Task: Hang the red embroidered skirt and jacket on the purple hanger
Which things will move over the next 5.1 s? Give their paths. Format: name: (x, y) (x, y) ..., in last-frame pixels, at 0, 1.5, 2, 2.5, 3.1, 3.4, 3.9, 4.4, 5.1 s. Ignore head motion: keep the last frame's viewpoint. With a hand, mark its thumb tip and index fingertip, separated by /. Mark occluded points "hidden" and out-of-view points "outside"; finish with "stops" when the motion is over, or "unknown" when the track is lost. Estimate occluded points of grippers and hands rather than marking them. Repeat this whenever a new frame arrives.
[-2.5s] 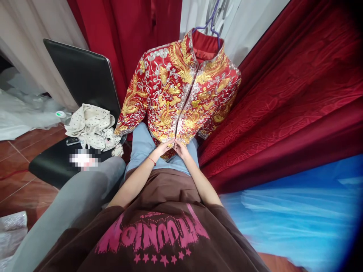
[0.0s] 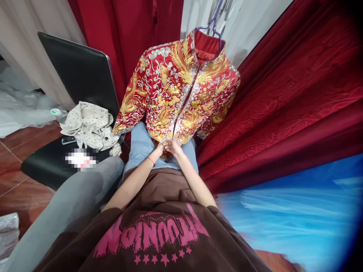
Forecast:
red and gold embroidered jacket: (183, 94) (186, 89) (185, 93) (185, 90) (181, 102) (182, 104) (182, 105) (181, 108) (179, 109)
right hand: (167, 141)/(168, 143) (174, 132)/(176, 133) (184, 104)/(181, 108) (189, 77)/(183, 81) (192, 75)/(190, 82) (210, 64)/(213, 51) (224, 44)/(228, 36) (215, 73)/(220, 82) (216, 78)/(228, 69)

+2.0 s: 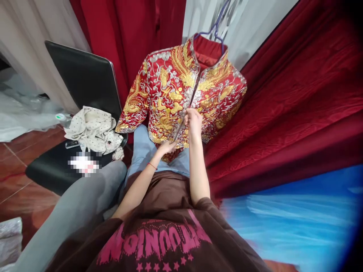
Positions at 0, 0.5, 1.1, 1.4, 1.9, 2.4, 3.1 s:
red and gold embroidered jacket: (187, 97) (188, 94) (184, 106) (185, 108) (184, 109) (184, 112) (182, 112)
left hand: (179, 139)/(175, 145) (183, 112)/(182, 111) (190, 71)/(196, 57) (194, 64)/(195, 59) (190, 45)/(186, 33) (172, 55)/(167, 57) (174, 57)/(166, 59)
right hand: (187, 108)/(184, 112) (191, 81)/(186, 85) (195, 79)/(193, 86) (213, 68)/(216, 56) (228, 49)/(231, 41) (218, 77)/(223, 86) (219, 82)/(231, 73)

